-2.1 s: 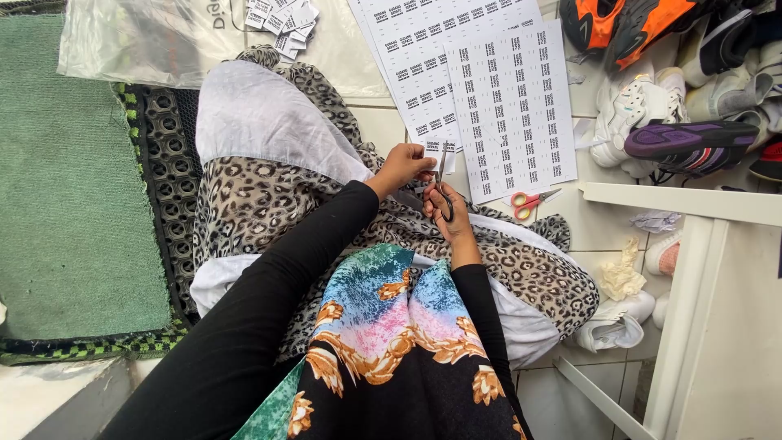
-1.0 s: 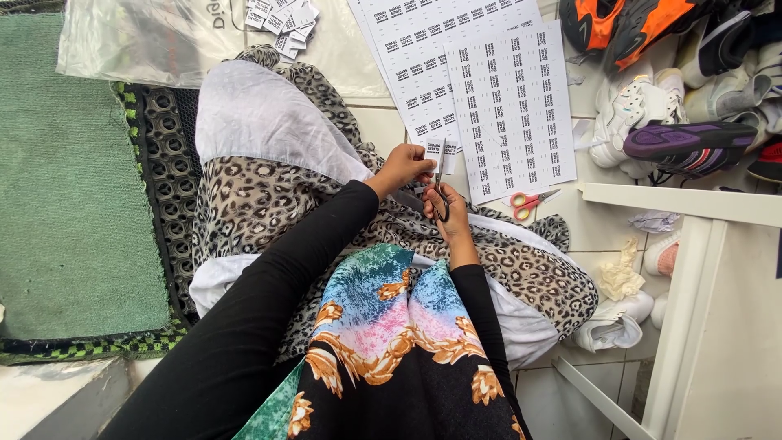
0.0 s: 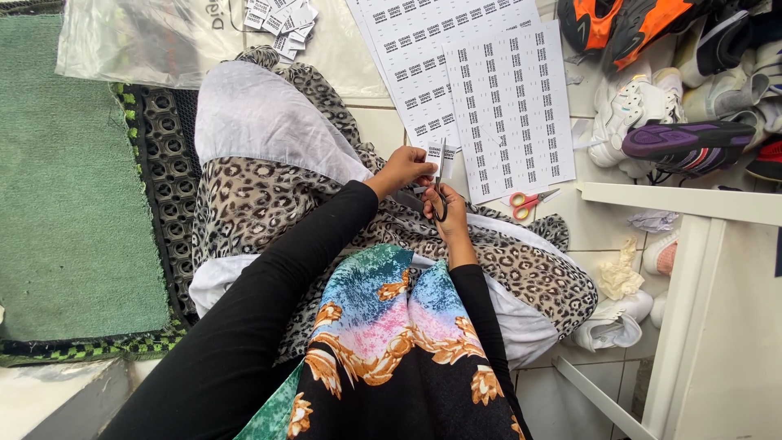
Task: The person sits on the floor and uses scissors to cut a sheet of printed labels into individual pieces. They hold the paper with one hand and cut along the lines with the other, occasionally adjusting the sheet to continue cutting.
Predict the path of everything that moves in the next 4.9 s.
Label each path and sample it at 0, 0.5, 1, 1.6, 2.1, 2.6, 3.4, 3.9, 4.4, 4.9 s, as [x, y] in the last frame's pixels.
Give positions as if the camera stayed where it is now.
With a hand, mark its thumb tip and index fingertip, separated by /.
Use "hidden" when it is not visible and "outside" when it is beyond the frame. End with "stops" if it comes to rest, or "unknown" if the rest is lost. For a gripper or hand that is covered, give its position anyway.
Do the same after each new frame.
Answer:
black-handled scissors: [439, 187] [441, 187] [452, 181] [446, 185] [445, 184] [445, 184] [451, 182] [452, 182] [472, 184] [467, 184]
small printed paper label: [434, 153] [438, 160] [430, 147] [426, 154] [428, 161] [430, 162] [423, 155] [344, 25] hidden hidden
small printed paper label: [450, 155] [452, 161] [443, 162] [443, 162] [443, 162] [443, 162] [443, 162] [443, 162] [443, 162] [430, 150]
left hand: [435, 169]/[432, 171] [435, 176]/[431, 177] [433, 165]/[430, 158] [435, 161]/[433, 158] [436, 168]/[435, 167] [435, 170]/[435, 169] [434, 160]/[437, 158] [346, 37]/[351, 38] [436, 145]/[443, 117] [436, 162]/[443, 152]
right hand: [427, 186]/[427, 190] [429, 185]/[430, 190] [438, 184]/[438, 184] [433, 192]/[433, 189] [435, 190]/[432, 188] [435, 189]/[431, 188] [440, 185]/[436, 187] [439, 188]/[436, 187] [454, 180]/[458, 182] [449, 181]/[456, 181]

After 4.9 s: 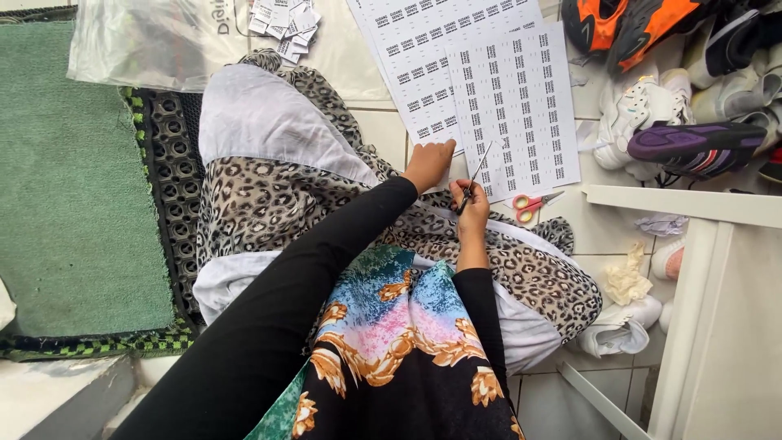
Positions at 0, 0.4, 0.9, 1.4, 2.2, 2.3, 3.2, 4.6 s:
black-handled scissors: [470, 185] [454, 189] [441, 189] [443, 188] [443, 188] [443, 188] [445, 187] [506, 191]
left hand: [440, 163]/[447, 153] [430, 148]/[430, 133] [436, 160]/[433, 147] [439, 165]/[436, 152] [439, 165]/[437, 152] [439, 164]/[436, 152] [440, 173]/[440, 159] [442, 181]/[458, 163]
right hand: [452, 181]/[459, 182] [432, 190]/[444, 196] [426, 192]/[428, 195] [431, 192]/[429, 193] [433, 191]/[430, 192] [433, 191]/[430, 193] [434, 189]/[432, 192] [483, 195]/[500, 191]

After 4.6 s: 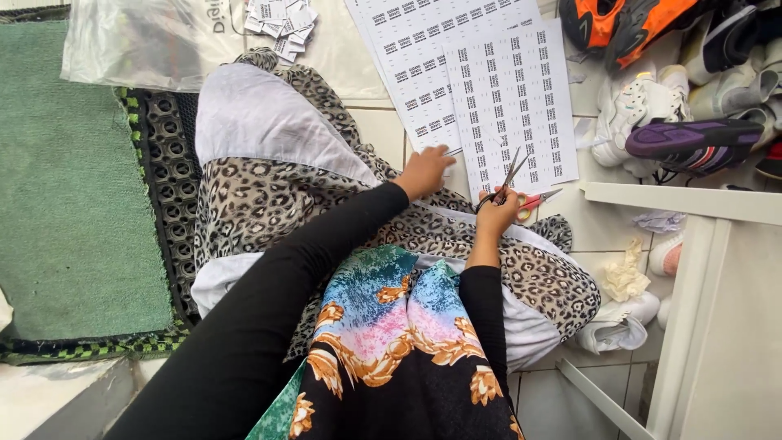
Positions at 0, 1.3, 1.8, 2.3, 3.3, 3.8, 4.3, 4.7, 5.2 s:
black-handled scissors: [503, 188] [527, 206] [575, 216] [637, 197] [476, 195] [465, 192] [442, 199] [468, 200] [442, 210]
printed label sheet with four columns: [511, 111] [527, 98] [561, 97] [557, 88] [432, 75] stops
left hand: [439, 179]/[455, 161] [467, 185]/[452, 169] [456, 119]/[427, 113] [419, 108]/[417, 106] [417, 142]/[413, 146] [425, 158]/[420, 161] [427, 160]/[424, 163] [422, 152]/[418, 152] [432, 154]/[427, 155]
right hand: [481, 193]/[497, 189] [523, 195]/[532, 198] [564, 194]/[578, 210] [607, 175]/[637, 191] [459, 189]/[464, 189] [448, 193]/[462, 186] [427, 195]/[442, 181] [444, 205]/[459, 198] [426, 208]/[429, 215]

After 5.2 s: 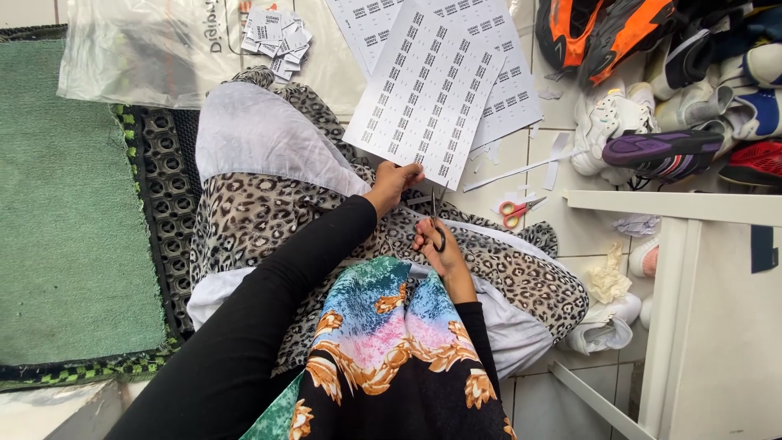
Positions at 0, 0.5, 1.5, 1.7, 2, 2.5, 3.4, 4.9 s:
black-handled scissors: [435, 220] [439, 203] stops
printed label sheet with four columns: [425, 94] [424, 103] [425, 103] [425, 103] [423, 103] [423, 102] [421, 101] [426, 110]
left hand: [424, 166]/[418, 168] [432, 181]/[424, 179] [434, 183]/[424, 178] [433, 182]/[424, 180] [433, 182]/[424, 182] [432, 181]/[424, 183] [434, 180]/[426, 181] [431, 192]/[423, 196]
right hand: [421, 219]/[423, 226] [430, 201]/[425, 208] [430, 199]/[423, 203] stops

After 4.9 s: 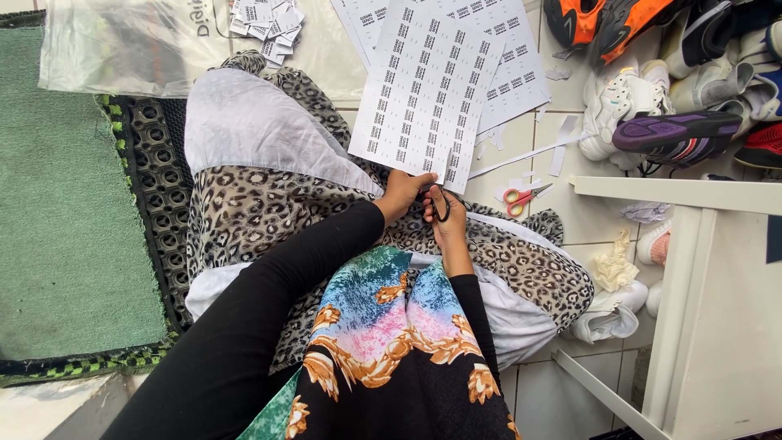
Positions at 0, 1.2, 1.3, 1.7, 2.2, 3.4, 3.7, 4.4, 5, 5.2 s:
black-handled scissors: [440, 189] [440, 192] [445, 191] [450, 187] [450, 188] [471, 214] [486, 176] [452, 193] [453, 181] [457, 177]
right hand: [433, 184]/[427, 194] [440, 183]/[428, 197] [445, 179]/[431, 196] [439, 176]/[436, 199] [437, 175]/[434, 203] [459, 215]/[456, 227] [475, 173]/[471, 175] [448, 188]/[437, 199] [448, 170]/[436, 191] [451, 170]/[441, 193]

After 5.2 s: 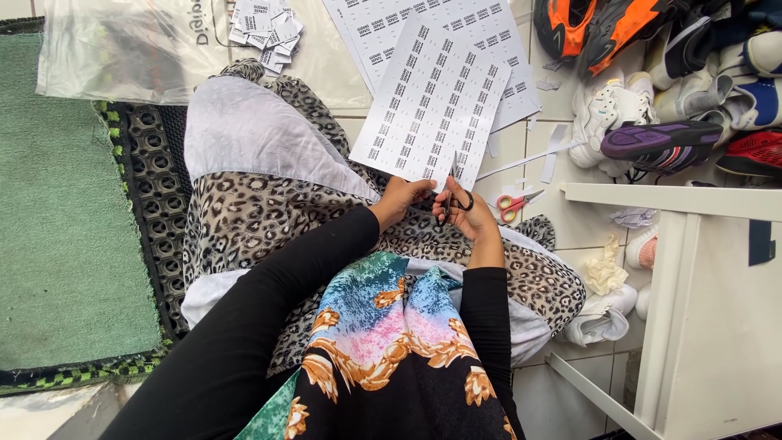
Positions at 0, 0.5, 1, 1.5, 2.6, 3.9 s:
left hand: [436, 185]/[427, 185] [440, 188]/[431, 188] [431, 177]/[425, 184] [434, 179]/[429, 187] [432, 182]/[431, 192] [434, 191]/[433, 200]
right hand: [447, 176]/[437, 199] [447, 172]/[443, 187] stops

